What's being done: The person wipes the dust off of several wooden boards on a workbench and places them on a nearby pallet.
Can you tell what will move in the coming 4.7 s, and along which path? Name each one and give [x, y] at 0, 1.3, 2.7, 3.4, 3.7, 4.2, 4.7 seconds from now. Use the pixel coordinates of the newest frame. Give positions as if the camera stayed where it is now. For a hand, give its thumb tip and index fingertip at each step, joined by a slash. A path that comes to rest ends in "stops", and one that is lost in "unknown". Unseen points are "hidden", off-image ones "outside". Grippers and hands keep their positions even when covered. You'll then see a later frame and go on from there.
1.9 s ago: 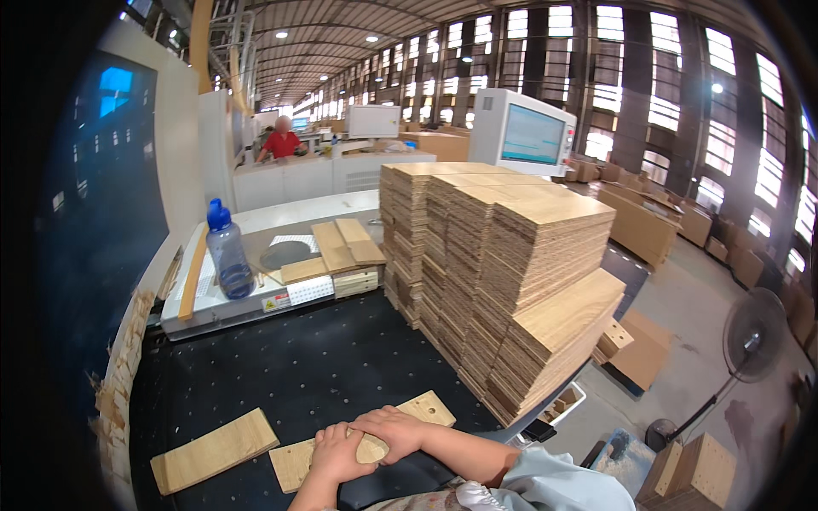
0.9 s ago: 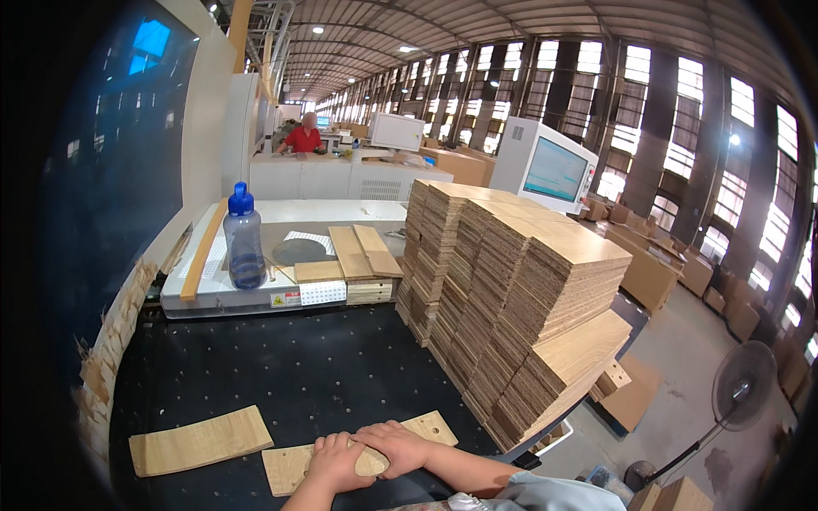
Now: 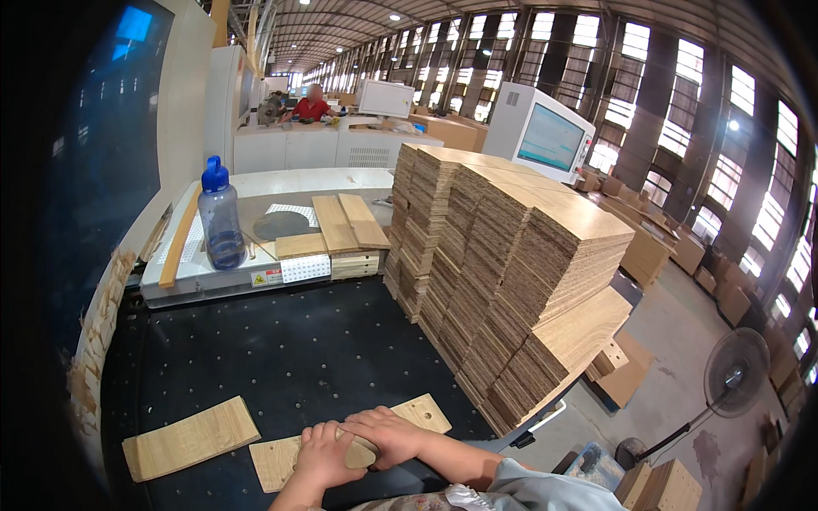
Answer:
right hand: [375, 465]/[342, 424] [371, 462]/[339, 424] [383, 471]/[349, 430] [555, 386]/[582, 359] [562, 374]/[587, 343] [620, 370]/[621, 361] [607, 353]/[597, 347]

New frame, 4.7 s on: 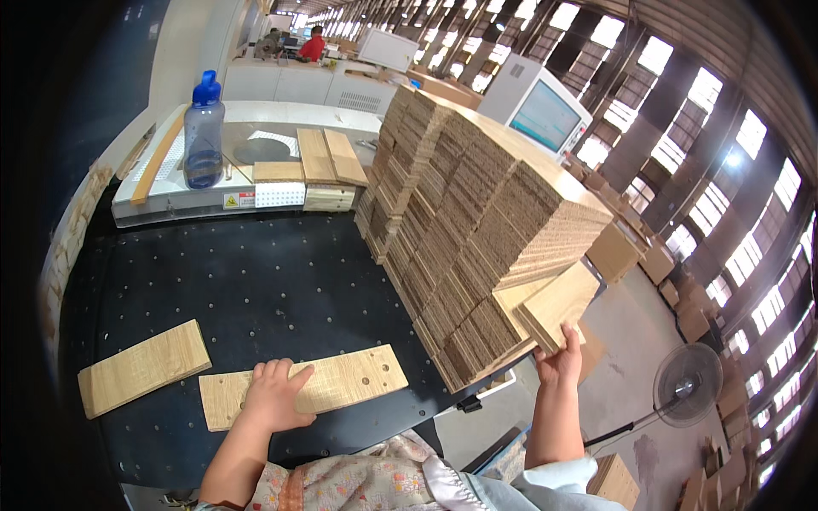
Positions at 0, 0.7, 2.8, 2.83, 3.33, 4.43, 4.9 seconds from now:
light oak-grain wooden board: [561, 307] [311, 256] [229, 343] [228, 342] [233, 331] [208, 340] [237, 336]
light oak-grain wooden board: [559, 299] [330, 256] [314, 302] [319, 302] [358, 291] [348, 355] [334, 354]
left hand: [311, 421]/[309, 372] [326, 384]/[283, 280] [236, 413]/[267, 332] [237, 414]/[265, 329] [253, 430]/[273, 335] [184, 370]/[212, 302] [199, 357]/[230, 290]
right hand: [570, 325]/[561, 319] [383, 414]/[397, 394] [405, 411]/[330, 386] [407, 410]/[333, 385] [419, 396]/[354, 366] [394, 367]/[348, 371] [386, 424]/[381, 384]

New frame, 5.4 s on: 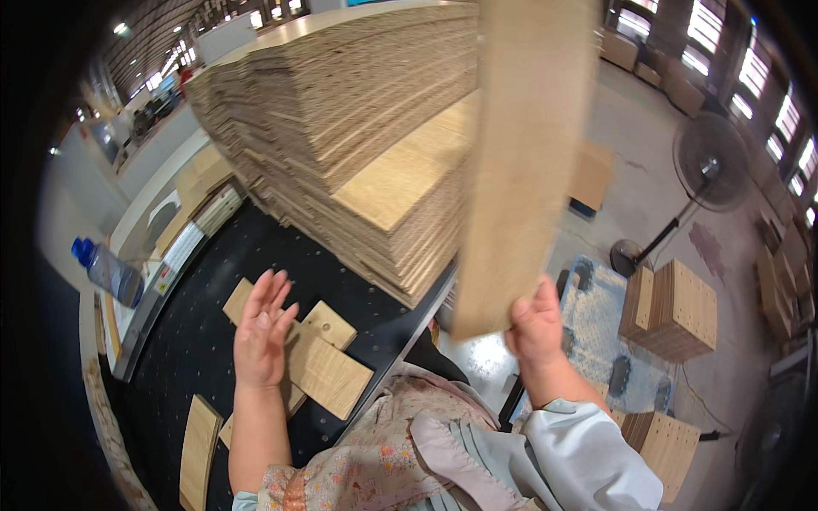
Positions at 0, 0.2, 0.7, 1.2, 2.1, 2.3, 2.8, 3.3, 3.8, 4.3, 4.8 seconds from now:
light oak-grain wooden board: [524, 153] [587, 234] [488, 251] hidden hidden hidden hidden hidden hidden hidden hidden
light oak-grain wooden board: [409, 164] [409, 164] [409, 164] [409, 164] [354, 256] [342, 275] [252, 212] [230, 289] [277, 297] [262, 325] [179, 402]
left hand: [250, 316]/[262, 275] [231, 315]/[234, 302] [221, 330]/[223, 319] [230, 335]/[230, 324] [265, 327]/[308, 294] [274, 355]/[293, 308] [240, 398]/[246, 343] [307, 423]/[289, 380] [264, 415]/[246, 396] [253, 378]/[265, 353] [183, 425]/[198, 366]
right hand: [515, 303]/[515, 279] [555, 301]/[562, 293] [489, 284]/[478, 291] [458, 257]/[469, 226] [325, 388]/[293, 380] [339, 435]/[322, 437] [305, 382]/[281, 319] [288, 300]/[235, 363] [285, 330]/[298, 289] [277, 365]/[278, 338] [344, 331]/[356, 310]

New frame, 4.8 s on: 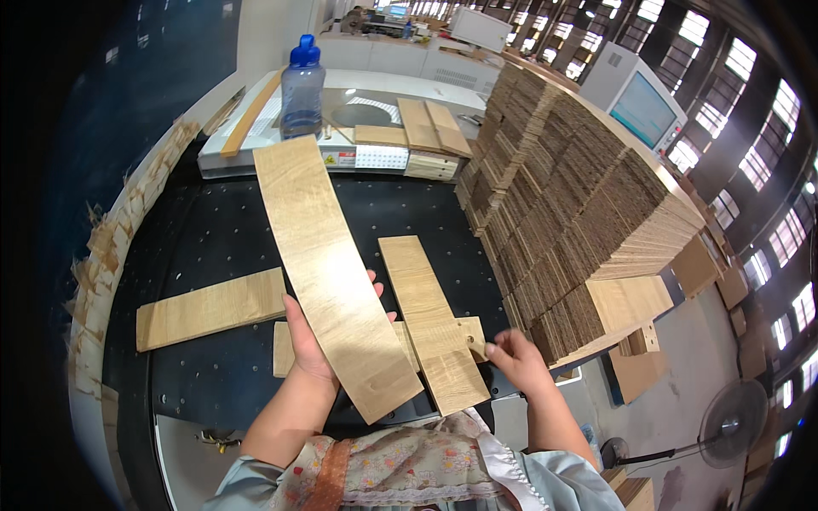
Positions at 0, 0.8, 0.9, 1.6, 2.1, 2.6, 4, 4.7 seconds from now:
light oak-grain wooden board: [431, 322] [450, 275] [446, 262] [437, 225] [350, 242] [328, 243] [391, 280] [524, 217]
light oak-grain wooden board: [330, 281] [336, 270] [343, 267] [335, 254] [316, 260] [316, 242] [376, 278] [320, 295]
left hand: [279, 291]/[349, 265] [292, 287]/[360, 264] [301, 294]/[367, 268] [320, 330]/[372, 278] [340, 340]/[373, 267] [303, 349]/[370, 271] [344, 307]/[359, 287] [287, 303]/[317, 275]
right hand: [480, 351]/[492, 343] [464, 375]/[468, 350] [459, 373]/[465, 349] [450, 376]/[462, 354] [391, 401]/[398, 357] [377, 404]/[382, 370] [404, 355]/[388, 328] [497, 289]/[473, 280]

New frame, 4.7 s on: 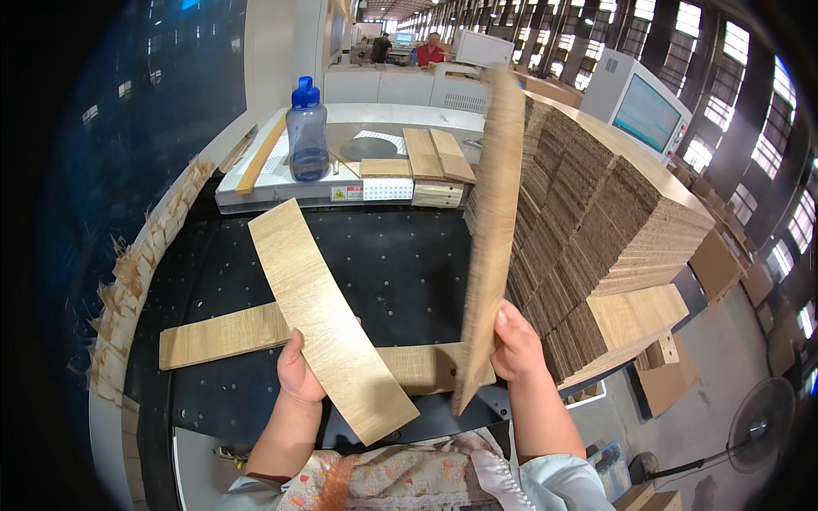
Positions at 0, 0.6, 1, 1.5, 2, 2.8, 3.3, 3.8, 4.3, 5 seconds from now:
light oak-grain wooden board: [491, 243] [474, 290] [462, 288] [444, 286] [357, 300] [356, 254] [375, 275] [459, 273] [430, 291] hidden
light oak-grain wooden board: [326, 322] [328, 332] [338, 311] [356, 295] [345, 307] [338, 258] [357, 278] [445, 271] [420, 272] [356, 379]
left hand: [298, 329]/[328, 304] [275, 318]/[334, 294] [288, 296]/[355, 277] [326, 306]/[378, 288] [337, 325]/[369, 299] [364, 321]/[365, 265] [406, 377]/[394, 288] [440, 380]/[419, 287] [363, 380]/[349, 267] [295, 404]/[324, 353]
right hand: [498, 313]/[475, 305] [472, 331]/[427, 348] [467, 327]/[419, 344] [453, 339]/[411, 357] [397, 342]/[399, 344] [382, 393]/[397, 298] [388, 393]/[409, 314] [400, 392]/[419, 321] [406, 390]/[429, 320] [414, 388]/[404, 375]

